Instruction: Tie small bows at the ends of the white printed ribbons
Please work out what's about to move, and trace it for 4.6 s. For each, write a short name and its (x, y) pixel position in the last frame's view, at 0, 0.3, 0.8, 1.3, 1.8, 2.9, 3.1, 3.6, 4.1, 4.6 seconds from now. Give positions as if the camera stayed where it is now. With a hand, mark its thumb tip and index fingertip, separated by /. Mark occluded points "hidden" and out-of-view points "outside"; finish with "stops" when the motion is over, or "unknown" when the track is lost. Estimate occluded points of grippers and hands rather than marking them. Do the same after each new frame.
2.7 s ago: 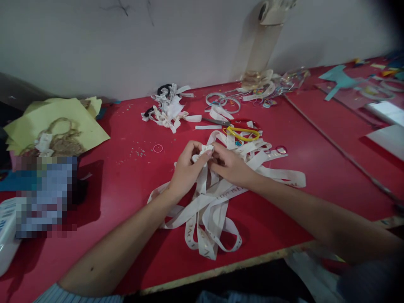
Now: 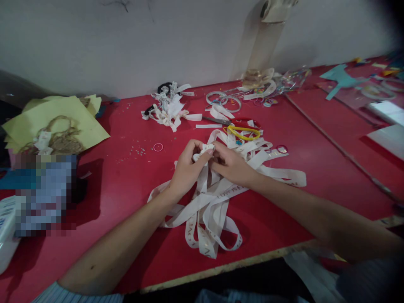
white printed ribbon with bow: (206, 151) (207, 150) (206, 150) (207, 150) (207, 151) (211, 158) stops
left hand: (211, 150)/(207, 153) (211, 150)/(207, 153) (211, 151)/(207, 153) (210, 150)/(206, 153) (207, 146)/(205, 153) (206, 148)/(206, 154) (208, 149)/(208, 155) (215, 157)/(209, 157) (215, 157)/(209, 158) (217, 157)/(211, 160)
right hand: (209, 163)/(209, 158) (209, 162)/(208, 158) (209, 161)/(210, 159) (208, 162)/(209, 159) (205, 162)/(205, 157) (213, 150)/(212, 159) (215, 148)/(212, 158) (215, 148)/(216, 158) (216, 148)/(218, 161) (215, 149)/(219, 162)

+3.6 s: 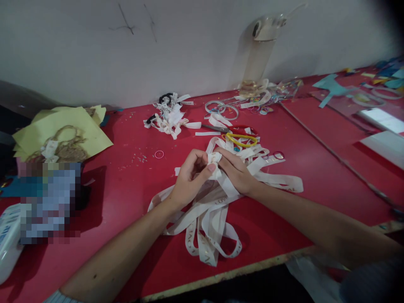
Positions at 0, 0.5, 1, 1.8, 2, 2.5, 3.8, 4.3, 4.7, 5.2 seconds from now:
white printed ribbon with bow: (214, 163) (214, 164) (213, 165) (211, 172) stops
right hand: (214, 156)/(215, 166) (214, 156)/(217, 168) (213, 157)/(217, 169) (209, 166)/(219, 176) (208, 166)/(219, 176) (208, 167)/(218, 176) (207, 166)/(215, 176) stops

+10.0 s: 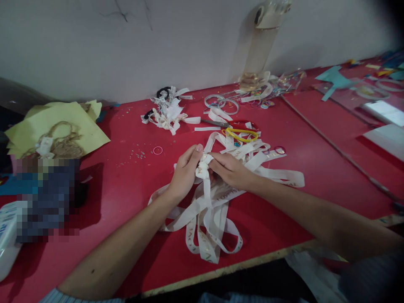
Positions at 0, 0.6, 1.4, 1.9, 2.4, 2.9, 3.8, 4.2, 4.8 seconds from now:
white printed ribbon with bow: (204, 166) (215, 159) (220, 154) (216, 155) (215, 155) (214, 156) (209, 154) stops
left hand: (202, 147)/(202, 161) (207, 156)/(206, 160) (217, 163)/(214, 160) (220, 165)/(210, 158) (223, 170)/(208, 157) (221, 169)/(208, 157) (203, 156)/(206, 152) (202, 154)/(208, 150) (202, 154)/(207, 149)
right hand: (206, 160)/(210, 174) (212, 150)/(218, 161) (222, 147)/(227, 160) (221, 148)/(226, 161) (219, 150)/(226, 163) (217, 152)/(224, 164) (213, 155)/(219, 166) (211, 156)/(215, 165) (210, 157)/(214, 165)

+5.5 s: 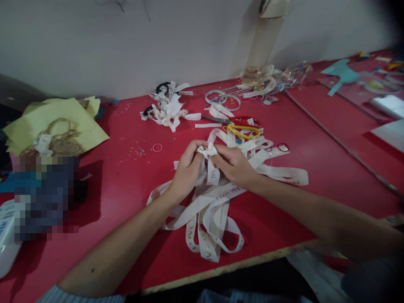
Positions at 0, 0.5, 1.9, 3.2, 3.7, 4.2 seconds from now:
left hand: (204, 152)/(210, 149) (203, 150)/(208, 143) (208, 156)/(200, 154) (213, 156)/(207, 156) stops
right hand: (210, 155)/(213, 164) (211, 156)/(218, 164) (216, 149)/(223, 160) stops

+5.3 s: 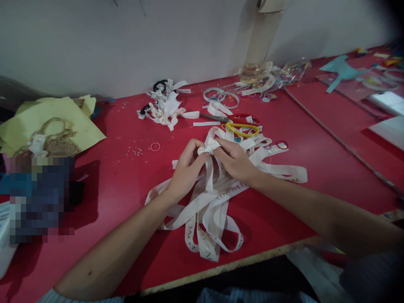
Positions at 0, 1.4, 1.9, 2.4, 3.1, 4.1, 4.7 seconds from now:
white printed ribbon with bow: (209, 148) (209, 147) (211, 149) (214, 151) (214, 155) stops
left hand: (209, 152)/(205, 155) (209, 152)/(205, 154) (210, 156)/(206, 153) (211, 160)/(207, 159) (213, 162)/(205, 162) (212, 158)/(204, 160) (212, 160)/(209, 165)

